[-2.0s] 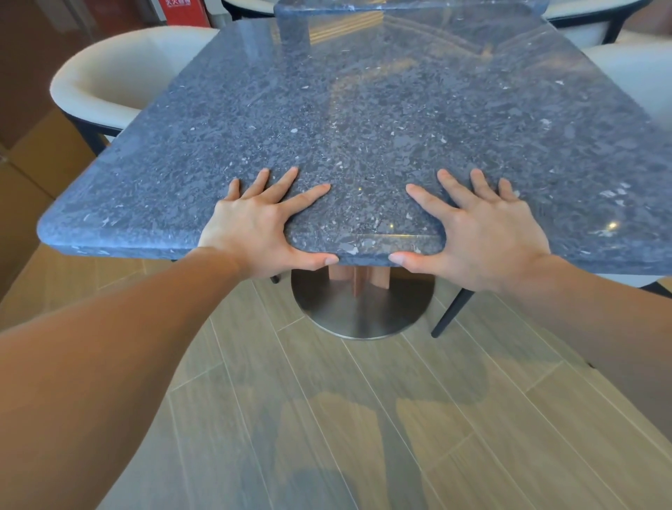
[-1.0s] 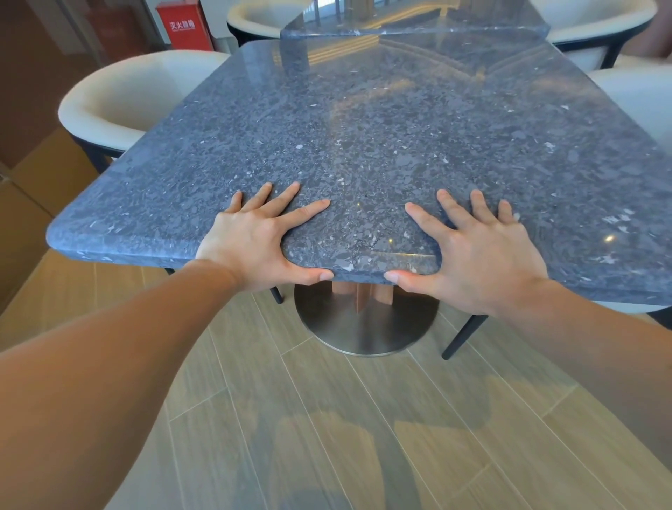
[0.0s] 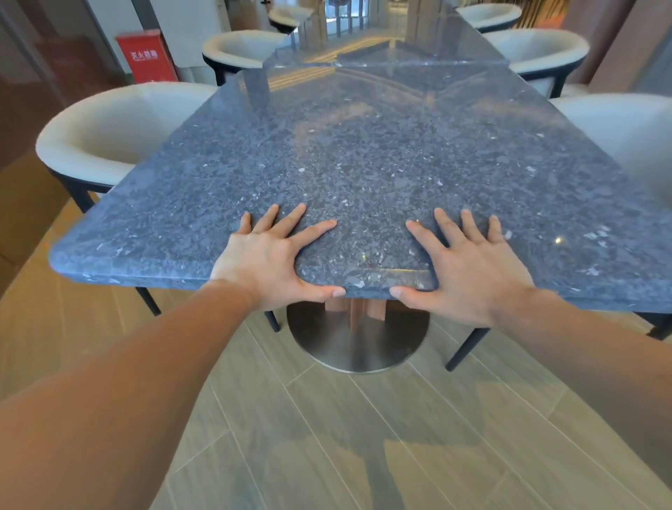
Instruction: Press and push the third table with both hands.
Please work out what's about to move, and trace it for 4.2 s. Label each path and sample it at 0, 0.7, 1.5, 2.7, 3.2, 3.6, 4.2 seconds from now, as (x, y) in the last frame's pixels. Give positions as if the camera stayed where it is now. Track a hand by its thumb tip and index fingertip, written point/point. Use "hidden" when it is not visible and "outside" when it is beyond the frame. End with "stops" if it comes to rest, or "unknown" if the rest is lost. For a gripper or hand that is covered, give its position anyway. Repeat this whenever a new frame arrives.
gray stone-top square table: (368, 155) (370, 155) (375, 155) (367, 145) (353, 149) (363, 150) (381, 145)
left hand: (342, 291)/(336, 212) (343, 294)/(334, 215) (335, 284)/(333, 211) (388, 287)/(392, 220) (537, 291)/(547, 211) (534, 290)/(529, 213) (535, 276)/(534, 202)
right hand: (390, 289)/(408, 218) (383, 289)/(404, 223) (372, 282)/(395, 218) (407, 276)/(428, 223) (530, 273)/(541, 213) (532, 275)/(535, 215) (544, 259)/(538, 204)

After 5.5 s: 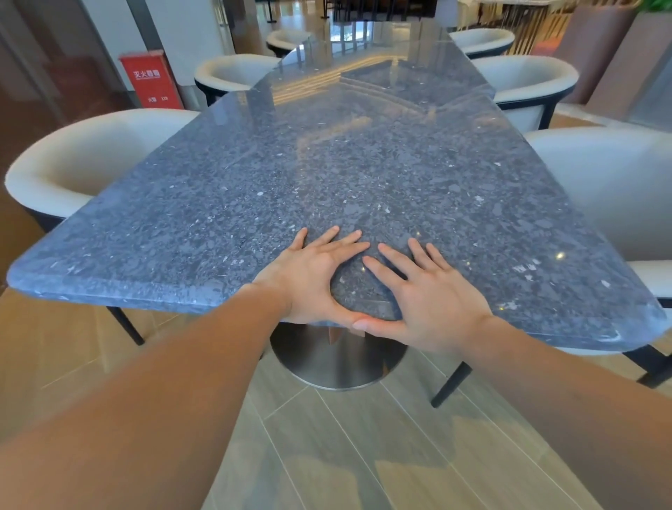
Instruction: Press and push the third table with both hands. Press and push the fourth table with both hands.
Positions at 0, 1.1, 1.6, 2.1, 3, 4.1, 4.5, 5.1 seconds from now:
gray stone-top square table: (346, 174) (344, 185) (344, 185) (344, 185) (344, 185) (344, 185) (344, 185) (336, 195)
left hand: (370, 327)/(368, 237) (367, 253)/(360, 212) outside outside outside outside (148, 102)/(186, 84) (178, 130)/(219, 119)
right hand: (359, 323)/(368, 256) (367, 276)/(384, 242) (243, 20)/(292, 23) outside outside outside (135, 104)/(166, 112) (173, 143)/(201, 143)

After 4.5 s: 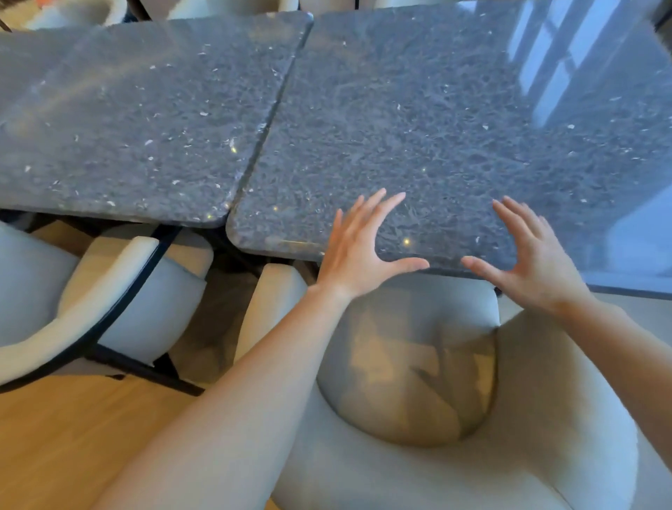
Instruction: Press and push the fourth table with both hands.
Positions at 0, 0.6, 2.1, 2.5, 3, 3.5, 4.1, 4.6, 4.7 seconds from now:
gray stone-top square table: (472, 126) (437, 146) (448, 138) (446, 136) (450, 134) (453, 134) (451, 131) (453, 121) (453, 119)
left hand: (426, 261)/(399, 194) (394, 270)/(382, 207) (396, 269)/(391, 207) (395, 268)/(390, 208) (395, 269)/(390, 208) (396, 269)/(390, 208) (394, 260)/(389, 202) stops
right hand: (464, 261)/(492, 202) (427, 272)/(453, 215) (424, 269)/(459, 212) (424, 269)/(456, 211) (423, 270)/(455, 212) (426, 270)/(456, 210) (423, 261)/(453, 205) stops

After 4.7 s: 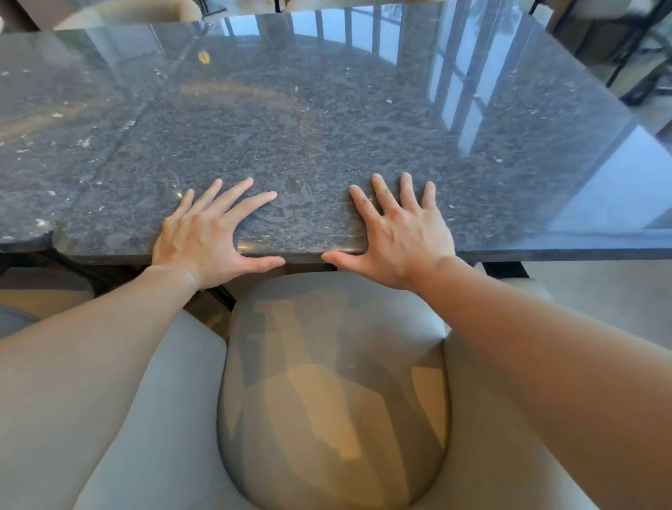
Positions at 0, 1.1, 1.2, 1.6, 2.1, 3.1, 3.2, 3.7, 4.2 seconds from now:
gray stone-top square table: (359, 110) (345, 110) (346, 112) (351, 112) (343, 129) stops
left hand: (284, 257)/(270, 187) (516, 259)/(506, 174) (515, 256)/(506, 174) (524, 258)/(508, 174) (538, 174)/(480, 156) (543, 93)/(487, 113) (546, 84)/(484, 112) (625, 52)/(542, 81) (618, 72)/(549, 83)
right hand: (325, 255)/(356, 185) (519, 252)/(516, 175) (519, 252)/(514, 177) (530, 245)/(516, 179) (635, 186)/(576, 159) (586, 13)/outside (601, 2)/outside (592, 67)/(530, 70) (577, 79)/(525, 78)

